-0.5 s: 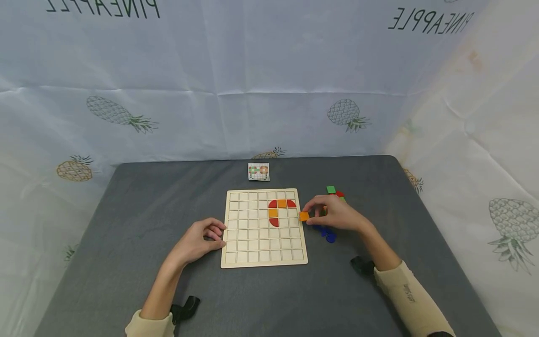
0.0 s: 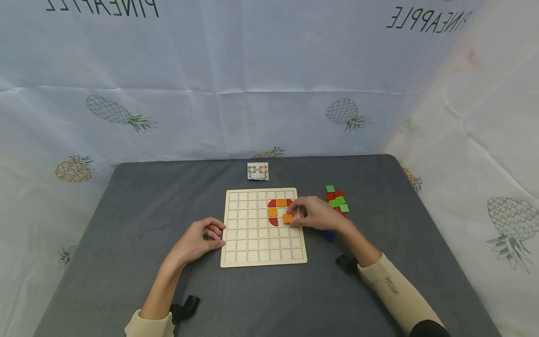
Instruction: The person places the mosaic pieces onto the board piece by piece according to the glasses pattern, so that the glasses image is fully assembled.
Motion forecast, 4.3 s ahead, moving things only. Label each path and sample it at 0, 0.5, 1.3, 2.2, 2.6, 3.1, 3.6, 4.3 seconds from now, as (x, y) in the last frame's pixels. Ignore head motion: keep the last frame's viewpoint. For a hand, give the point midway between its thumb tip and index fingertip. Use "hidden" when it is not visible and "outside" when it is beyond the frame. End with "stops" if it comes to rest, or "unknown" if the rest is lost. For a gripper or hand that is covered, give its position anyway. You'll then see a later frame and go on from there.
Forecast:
right hand: (289, 223) (285, 224) (285, 225) (334, 194) (339, 193) (338, 194) (340, 191) (342, 192)

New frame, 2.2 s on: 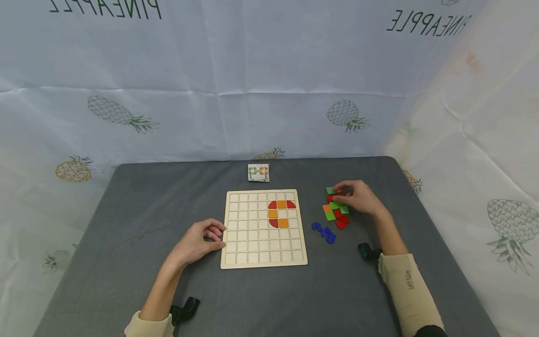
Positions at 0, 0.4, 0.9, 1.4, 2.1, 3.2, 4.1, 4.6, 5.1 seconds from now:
red quarter-circle tile: (339, 195) (339, 192) (340, 192) (341, 189) (342, 191) (308, 202) (293, 221) stops
right hand: (334, 196) (339, 195) (338, 195) (340, 193) (343, 194) (307, 207) (292, 225) stops

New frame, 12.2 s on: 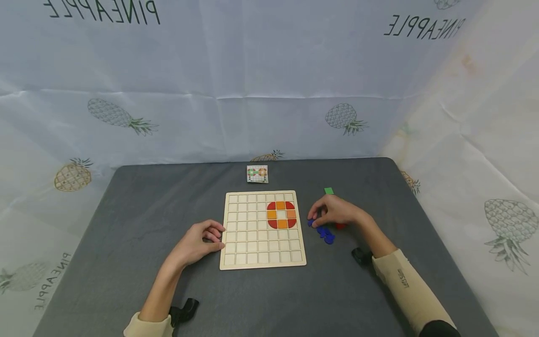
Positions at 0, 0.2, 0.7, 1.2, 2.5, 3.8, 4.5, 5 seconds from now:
blue semicircle tile: (310, 223) (310, 223) (308, 219) (301, 221) (293, 235) hidden (292, 234) (291, 234)
right hand: (312, 226) (312, 226) (310, 222) (302, 225) (295, 240) unknown

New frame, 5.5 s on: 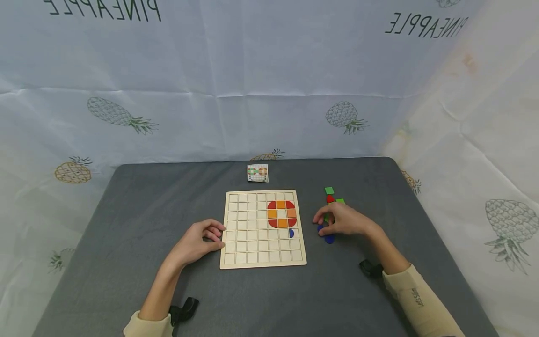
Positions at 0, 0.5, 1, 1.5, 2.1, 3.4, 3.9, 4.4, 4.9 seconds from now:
blue semicircle tile: (320, 227) (320, 221) (321, 222) (319, 222) (304, 224) (294, 245) stops
right hand: (318, 231) (320, 225) (323, 226) (321, 225) (305, 228) (296, 250) stops

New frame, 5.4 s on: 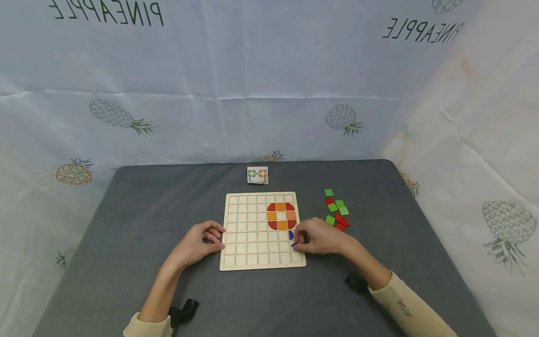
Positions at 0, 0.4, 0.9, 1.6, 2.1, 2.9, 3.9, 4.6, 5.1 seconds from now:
right hand: (296, 251) (296, 247) (295, 244) (294, 244) (292, 246) (298, 245) (323, 235) stops

